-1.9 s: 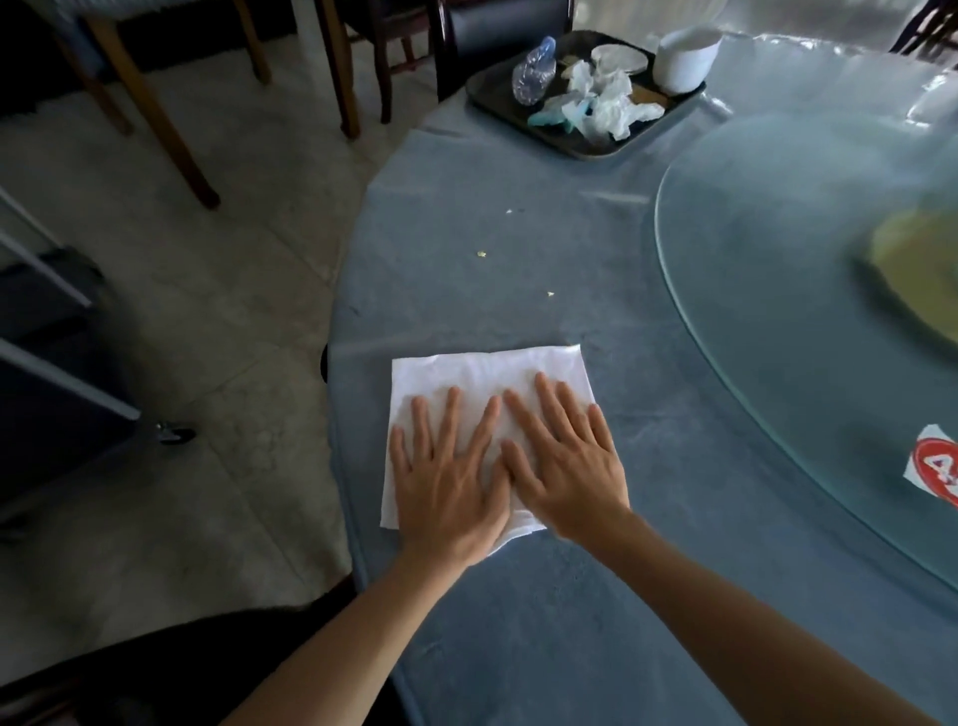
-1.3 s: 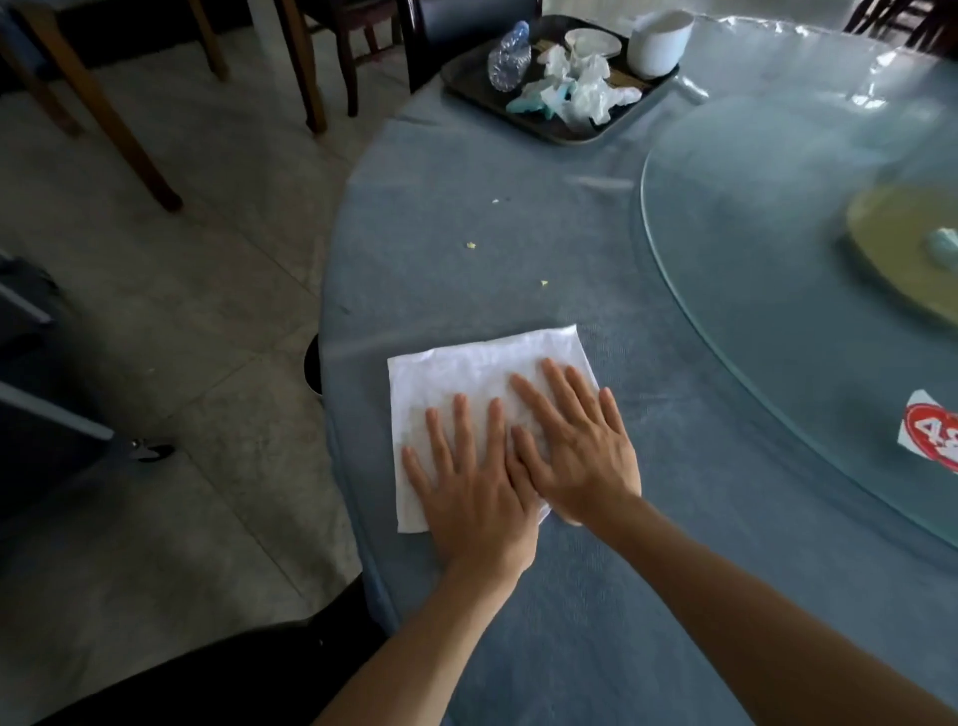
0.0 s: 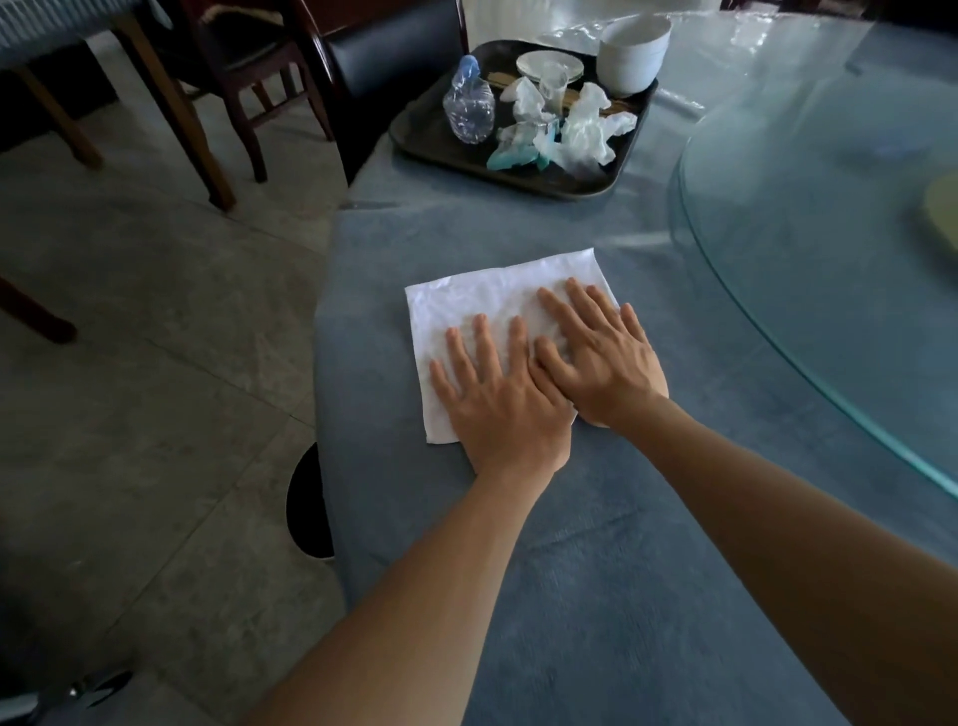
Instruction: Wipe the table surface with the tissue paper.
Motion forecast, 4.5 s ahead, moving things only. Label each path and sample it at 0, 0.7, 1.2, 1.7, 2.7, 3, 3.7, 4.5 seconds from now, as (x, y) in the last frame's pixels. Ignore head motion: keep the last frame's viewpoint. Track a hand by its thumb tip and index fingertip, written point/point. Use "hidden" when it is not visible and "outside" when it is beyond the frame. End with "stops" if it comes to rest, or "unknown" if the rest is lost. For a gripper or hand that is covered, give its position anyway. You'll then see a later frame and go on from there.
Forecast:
white tissue cloth: (509, 337) (505, 322) (530, 333) (536, 278) (497, 198) (495, 211) (749, 329) (949, 371)
round glass turntable with gold center: (883, 247) (883, 247) (883, 247) (883, 247) (883, 247) (883, 247) (883, 247) outside
left hand: (538, 363)/(515, 320) (542, 369)/(517, 335) (494, 281)/(485, 262) (510, 218)/(498, 221) (492, 164)/(516, 219) (486, 184)/(521, 221) (740, 261)/(785, 252) (774, 308)/(776, 315)
right hand: (542, 341)/(549, 287) (565, 317)/(593, 282) (583, 305)/(610, 288) (612, 273)/(609, 301) (547, 170)/(580, 164) (510, 217)/(598, 168) (898, 388)/outside (843, 352)/(876, 319)

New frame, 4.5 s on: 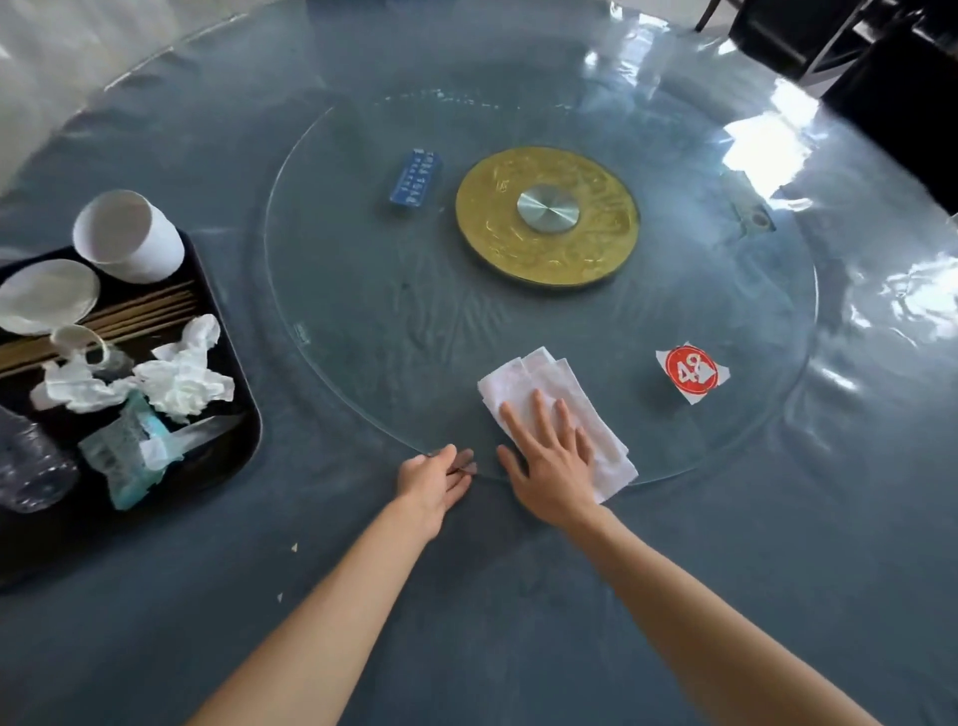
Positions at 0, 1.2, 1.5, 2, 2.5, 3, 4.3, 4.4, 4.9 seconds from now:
white tissue cloth: (557, 424) (551, 322) (465, 364) (537, 306) (455, 416) (531, 332) (541, 303) (573, 290) (548, 318)
left hand: (454, 450)/(458, 452) (379, 405)/(386, 413) (416, 436)/(443, 436) (389, 430)/(399, 428) (404, 436)/(435, 430) (411, 424)/(413, 426) (431, 367)/(398, 354) (454, 368)/(413, 350) (391, 334)/(360, 309)
right hand: (508, 450)/(505, 407) (520, 327)/(519, 303) (437, 395)/(427, 368) (511, 317)/(506, 294) (443, 455)/(419, 437) (501, 345)/(497, 321) (525, 324)/(512, 304) (549, 298)/(542, 279) (537, 344)/(517, 327)

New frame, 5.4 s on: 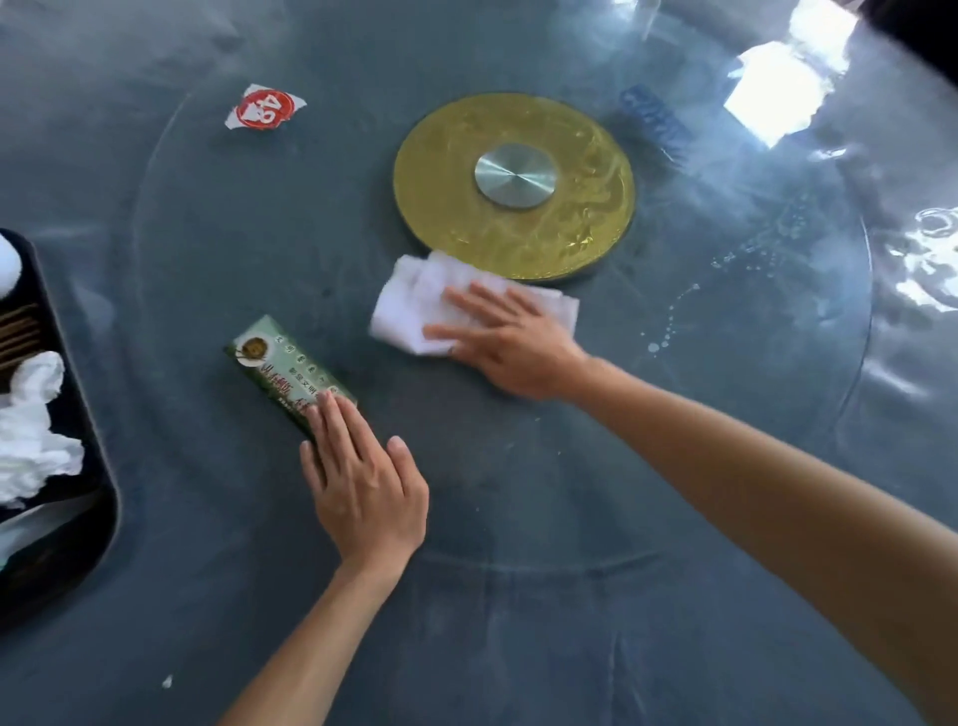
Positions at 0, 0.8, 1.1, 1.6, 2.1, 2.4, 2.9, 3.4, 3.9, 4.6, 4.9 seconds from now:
white tissue cloth: (467, 308) (554, 318) (487, 427) (591, 263) (501, 510) (616, 290) (531, 467) (666, 447) (701, 314) (730, 301) (479, 345)
left hand: (388, 447)/(336, 409) (315, 403)/(289, 363) (301, 386)/(280, 350) (456, 377)/(413, 333) (410, 382)/(407, 340) (419, 387)/(397, 339) (415, 394)/(416, 345) (537, 457)/(521, 399) (433, 440)/(427, 382) (389, 424)/(383, 368) (487, 458)/(460, 402)
right hand: (460, 345)/(433, 327) (540, 348)/(510, 325) (464, 479)/(439, 447) (568, 280)/(547, 265) (506, 573)/(468, 553) (595, 312)/(569, 292) (524, 510)/(492, 489) (625, 477)/(619, 433) (678, 328)/(667, 297) (686, 292)/(695, 270) (464, 381)/(441, 350)

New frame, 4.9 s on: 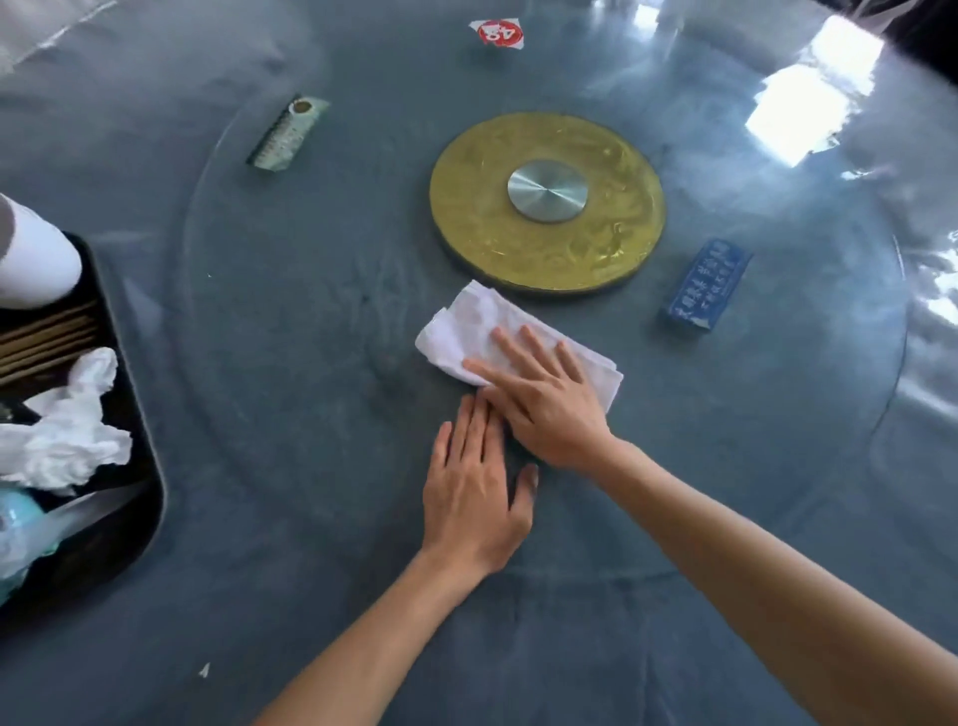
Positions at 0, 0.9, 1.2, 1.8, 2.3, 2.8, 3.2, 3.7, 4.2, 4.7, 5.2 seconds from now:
white tissue cloth: (513, 352) (362, 460) (438, 545) (311, 654) outside outside outside outside outside outside outside
left hand: (521, 462)/(493, 407) (234, 451)/(299, 447) (307, 542)/(294, 476) outside/(202, 661) outside outside outside outside outside outside outside
right hand: (498, 386)/(475, 356) (329, 521)/(305, 493) (419, 609)/(386, 573) outside/(246, 677) outside outside outside outside outside outside outside

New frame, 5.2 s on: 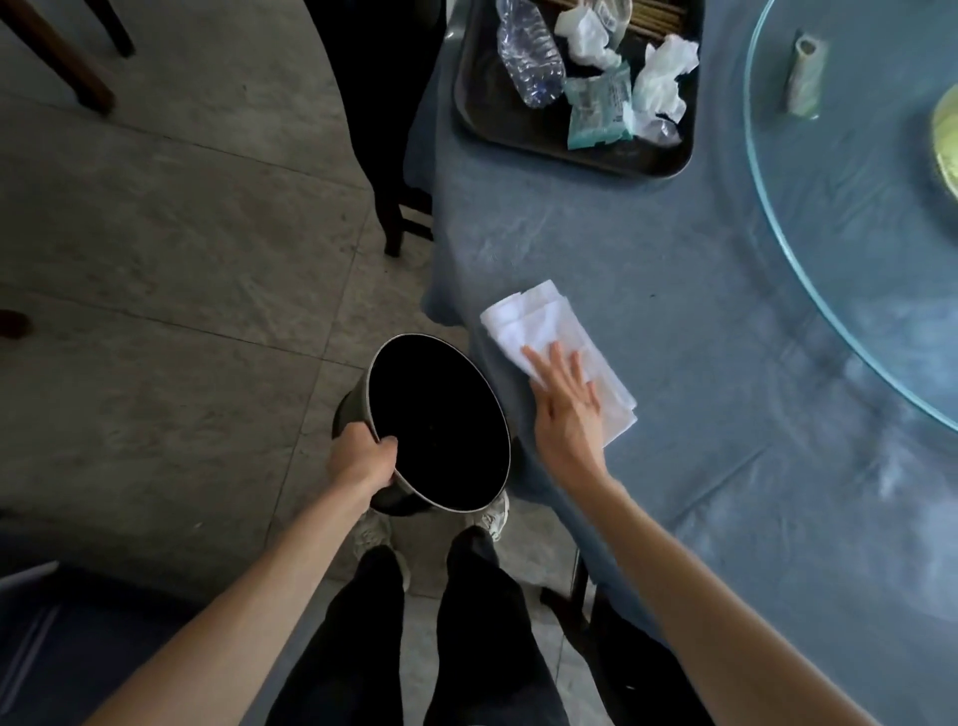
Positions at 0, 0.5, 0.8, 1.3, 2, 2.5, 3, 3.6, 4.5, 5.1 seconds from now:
white tissue cloth: (557, 362) (560, 279) (617, 307) (600, 322) (519, 334) (621, 295) (451, 376) (418, 391) (422, 415) (376, 398)
small black trash bin: (434, 424) (439, 411) (444, 403) (446, 398) (441, 402) (432, 402) (406, 418) (379, 437) (399, 447) (403, 471)
left hand: (388, 442)/(384, 442) (398, 423)/(395, 427) (403, 415)/(398, 416) (406, 417)/(408, 408) (395, 433)/(396, 411) (380, 433)/(385, 416) (370, 435)/(377, 410) (342, 462)/(347, 444) (369, 463)/(370, 446) (345, 403)/(385, 397)
right hand: (540, 383)/(528, 349) (597, 350)/(586, 301) (596, 325)/(598, 286) (574, 329)/(570, 297) (551, 343)/(540, 348) (591, 305)/(595, 278) (443, 413)/(426, 374) (415, 415)/(408, 386) (425, 426)/(420, 409) (392, 435)/(377, 395)

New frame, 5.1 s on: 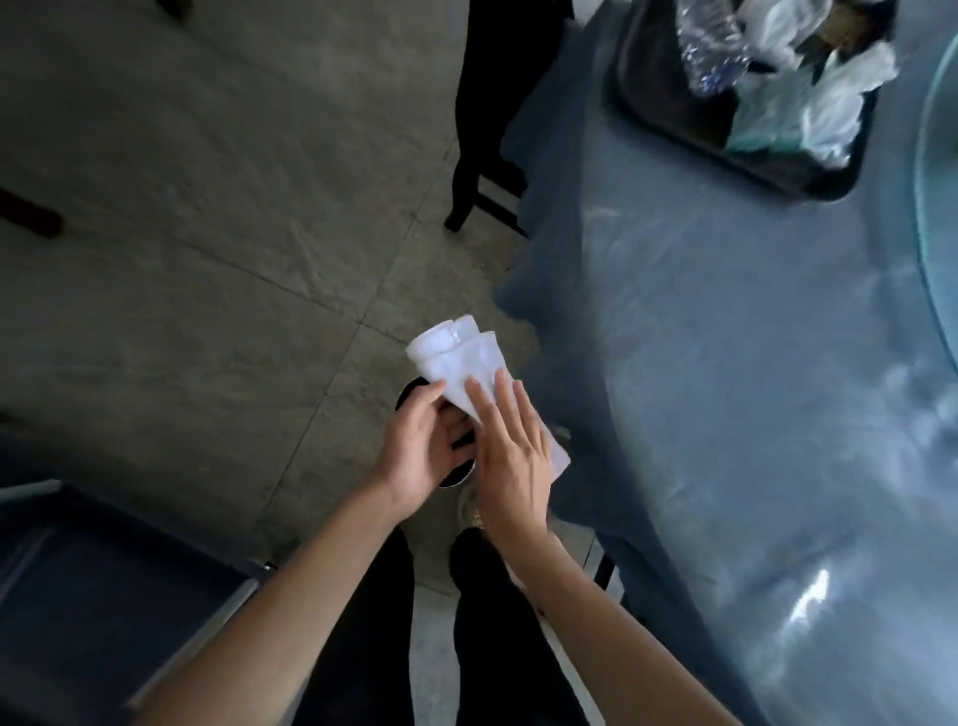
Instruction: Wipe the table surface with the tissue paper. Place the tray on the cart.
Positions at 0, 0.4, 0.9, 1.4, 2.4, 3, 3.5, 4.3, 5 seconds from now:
white tissue cloth: (479, 385) (475, 418) outside hidden hidden outside outside hidden hidden
left hand: (453, 385)/(486, 385) (447, 413)/(486, 398) outside unknown
right hand: (489, 429)/(477, 381) (485, 461)/(494, 386) outside outside unknown

